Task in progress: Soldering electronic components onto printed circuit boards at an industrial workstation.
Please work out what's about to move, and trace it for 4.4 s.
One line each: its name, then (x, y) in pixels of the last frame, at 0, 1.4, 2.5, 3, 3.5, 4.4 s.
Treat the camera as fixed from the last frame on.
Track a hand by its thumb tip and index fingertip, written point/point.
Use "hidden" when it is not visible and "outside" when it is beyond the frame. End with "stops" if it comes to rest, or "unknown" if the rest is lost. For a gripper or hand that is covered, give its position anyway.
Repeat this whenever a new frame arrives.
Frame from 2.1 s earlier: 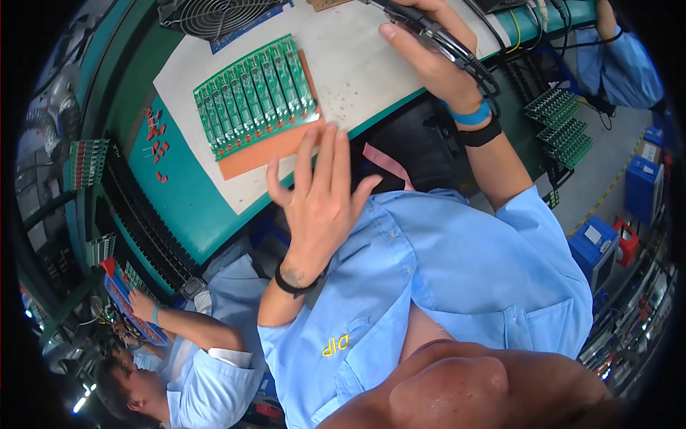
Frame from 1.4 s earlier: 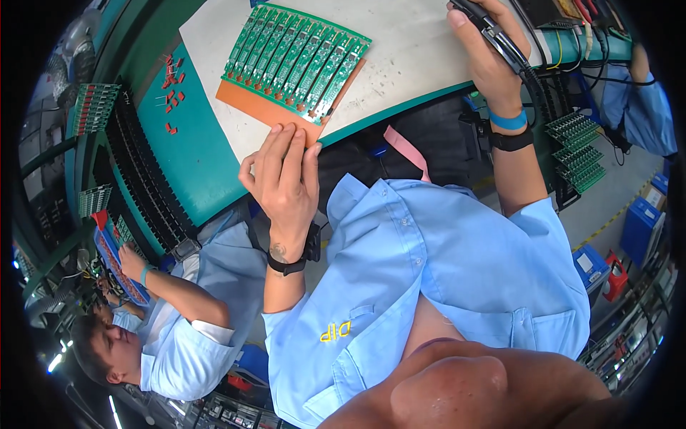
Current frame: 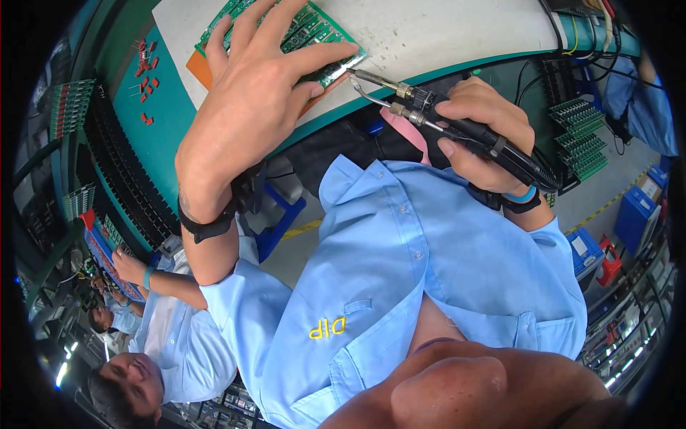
green circuit board panel: (287, 32) (282, 45) (281, 53) stops
black soldering iron: (461, 129) outside (435, 115) (426, 115) (431, 101) (435, 84)
left hand: (312, 92)/(343, 52) (302, 116)/(284, 88) (261, 120)/(264, 92) (257, 121)/(260, 92) (259, 121)/(258, 92) unknown
right hand: (443, 145)/(441, 105) outside (422, 145)/(413, 98) (414, 140)/(400, 95) (415, 126)/(406, 79) (416, 114)/(407, 66)

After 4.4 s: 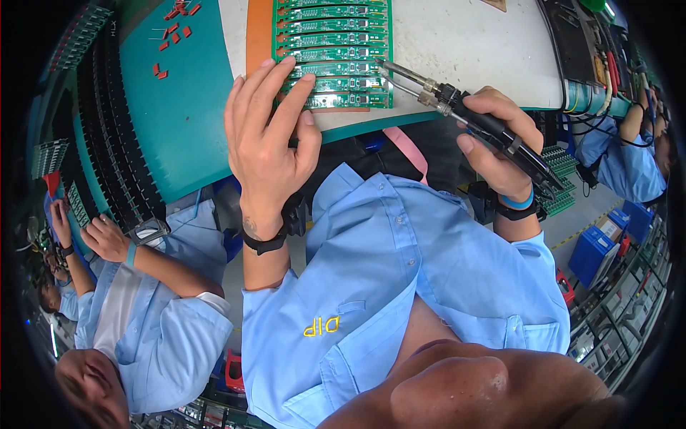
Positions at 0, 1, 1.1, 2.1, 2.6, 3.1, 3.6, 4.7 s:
black soldering iron: (480, 120) (544, 56) (546, 57) (481, 100) (475, 91) (475, 89) (521, 68) (471, 77)
right hand: (457, 140)/(462, 99) (506, 59)/(522, 33) (514, 54)/(531, 30) (456, 118)/(460, 76) (453, 106)/(455, 66) (459, 104)/(461, 66) (498, 69)/(516, 36) (449, 95)/(451, 56)

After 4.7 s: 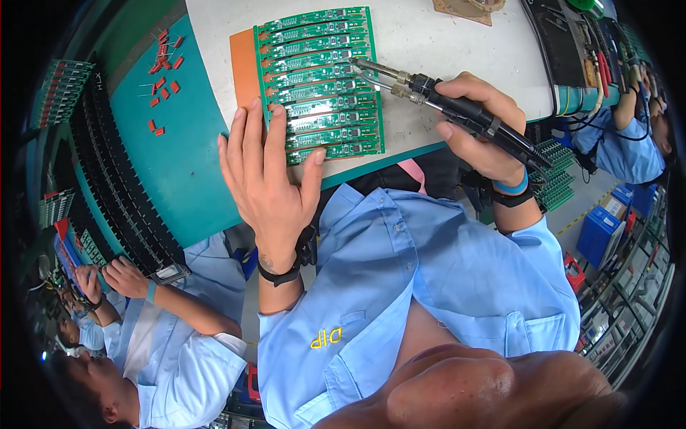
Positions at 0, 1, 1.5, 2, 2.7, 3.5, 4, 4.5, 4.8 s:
black soldering iron: (459, 108) (461, 97) (456, 92) (468, 85) (485, 75) (460, 64) (454, 60) (528, 58) (528, 67)
right hand: (438, 128)/(438, 89) (442, 117)/(441, 75) (440, 113)/(436, 73) unknown

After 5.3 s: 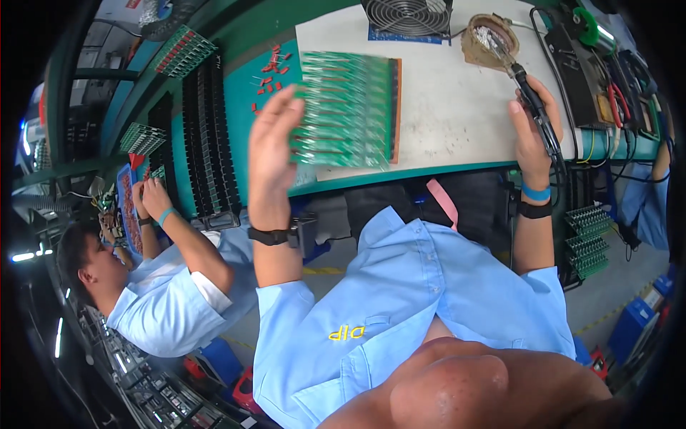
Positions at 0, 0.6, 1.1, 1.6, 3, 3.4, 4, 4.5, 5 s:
green circuit board panel: (341, 110) outside outside outside outside outside hidden hidden hidden
green circuit board panel: (185, 51) (185, 51) (192, 51) (177, 52) (296, 208) (296, 197) (310, 180) (364, 149) (387, 158)
orange fixture plate with metal back: (367, 112) (367, 112) (367, 112) (367, 112) (363, 99) (407, 128) (466, 68) (428, 139) (420, 143)
black soldering iron: (532, 99) (549, 101) (507, 49) stops
left hand: (295, 94)/(299, 82) (172, 22)/(160, 29) (177, 46)/(175, 36) (145, 48)/(152, 41) (254, 247)/(283, 163) (247, 231)/(291, 144) (258, 222)/(302, 128) (319, 175)/(374, 113) (347, 171)/(405, 121)
right hand: (511, 101)/(525, 76) (544, 95)/(552, 78) (537, 70)/(511, 57) (443, 124)/(441, 103) (351, 148)/(349, 127) (404, 166)/(405, 146) (495, 132)/(502, 112) (452, 151)/(455, 95) (428, 154)/(434, 99)

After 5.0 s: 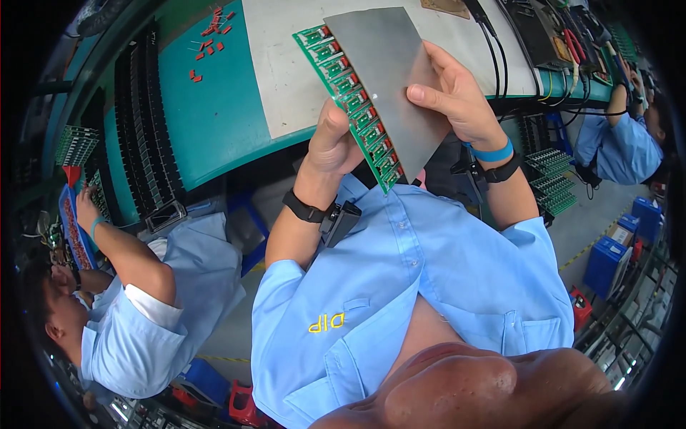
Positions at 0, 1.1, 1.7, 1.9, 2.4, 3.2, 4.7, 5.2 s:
green circuit board panel: (354, 105) (366, 105) (368, 103) (369, 103) (375, 103) (377, 106) (380, 68) (384, 45)
orange fixture plate with metal back: (390, 86) (406, 86) (408, 86) (408, 86) (412, 86) (417, 85) (392, 92) (391, 69)
right hand: (408, 92)/(401, 41) (416, 81)/(409, 36) unknown

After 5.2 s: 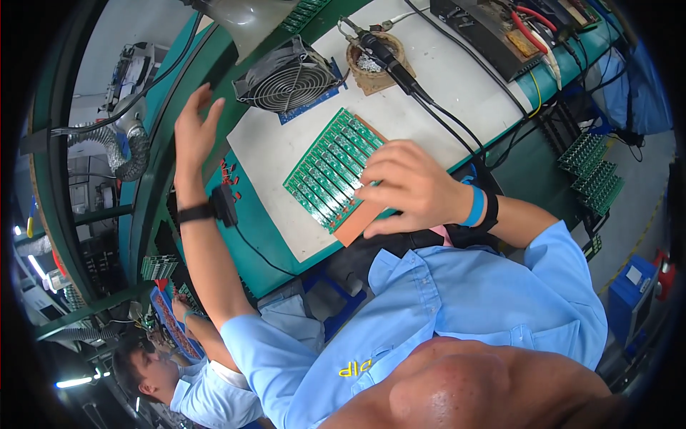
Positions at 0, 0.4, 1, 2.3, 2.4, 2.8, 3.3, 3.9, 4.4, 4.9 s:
green circuit board panel: (336, 169) (335, 168) (335, 168) (335, 168) (335, 168) (337, 172) (348, 162) (350, 163) (330, 169) (330, 169)
black soldering iron: (388, 60) (388, 60) (388, 60) (388, 60) (388, 60) (426, 54) (455, 108) (424, 146) (432, 161) (444, 98)
gray fume extraction hood: (253, 21) (246, 17) (240, 35) (232, 60) (232, 60) hidden hidden hidden hidden hidden
left hand: (218, 100)/(207, 85) (225, 60)/(220, 52) (221, 67)/(216, 62) (324, 197)/(289, 162) (336, 203)/(301, 168) (358, 220)/(325, 185) (360, 183)/(322, 139) (346, 184)/(299, 149) (321, 189)/(280, 161) (295, 292)/(273, 287)
right hand: (374, 227)/(365, 193) (372, 212)/(373, 178) (372, 207)/(371, 177) (403, 118)/(384, 102) (406, 108)/(385, 95) (451, 67)/(435, 46) (461, 120)/(457, 91) (420, 176)/(424, 151) (425, 175)/(427, 149) (428, 107)/(435, 77)

